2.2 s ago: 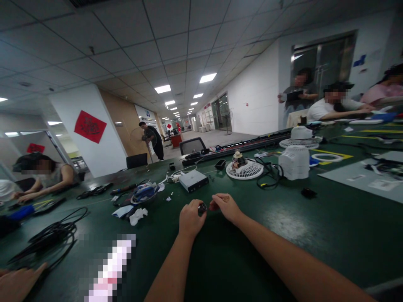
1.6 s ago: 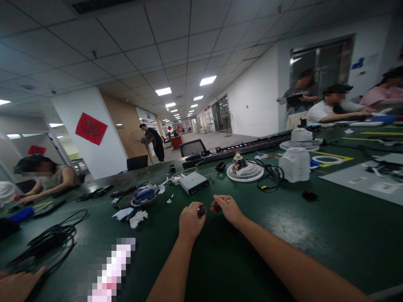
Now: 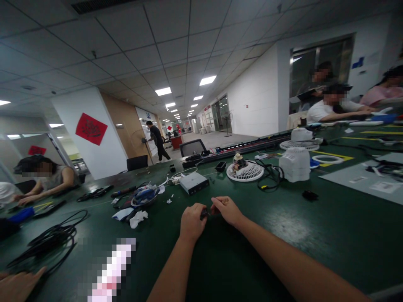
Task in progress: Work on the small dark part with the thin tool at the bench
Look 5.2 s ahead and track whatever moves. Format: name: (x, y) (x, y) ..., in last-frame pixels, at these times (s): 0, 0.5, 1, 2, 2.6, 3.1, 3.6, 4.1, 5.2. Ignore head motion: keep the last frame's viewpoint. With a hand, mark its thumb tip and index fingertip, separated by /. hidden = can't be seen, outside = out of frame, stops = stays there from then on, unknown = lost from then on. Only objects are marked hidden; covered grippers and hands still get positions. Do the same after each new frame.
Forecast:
thin red-handled screwdriver: (214, 208) (213, 206) (215, 199) (218, 196) (219, 196) (217, 198) (217, 202) (219, 199) (217, 205)
right hand: (211, 198)/(211, 209) (209, 203)/(211, 208) (211, 212)/(212, 206) (209, 206)/(218, 204) (210, 208)/(217, 203) (210, 209)/(215, 207) (211, 211)/(216, 208) (211, 210)/(217, 205) (216, 192)/(214, 209)

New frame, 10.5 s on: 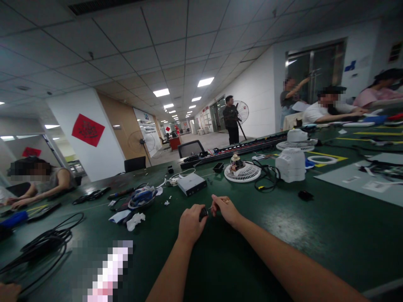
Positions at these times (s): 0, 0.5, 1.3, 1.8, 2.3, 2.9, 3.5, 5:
right hand: (211, 194)/(214, 210) (209, 196)/(213, 211) (209, 197)/(212, 213) (209, 211)/(211, 209) (213, 212)/(212, 210) (205, 208)/(214, 205) (208, 212)/(213, 208) (209, 213)/(210, 210)

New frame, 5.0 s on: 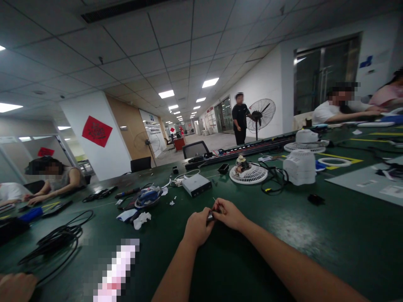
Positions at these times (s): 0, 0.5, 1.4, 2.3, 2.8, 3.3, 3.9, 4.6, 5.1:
left hand: (213, 221)/(211, 216) (214, 221)/(212, 216) (210, 216)/(209, 208) (211, 216)/(209, 209) (211, 216)/(209, 209) (211, 217)/(209, 210) stops
right hand: (214, 214)/(215, 211) (214, 215)/(215, 212) (213, 201)/(213, 210) stops

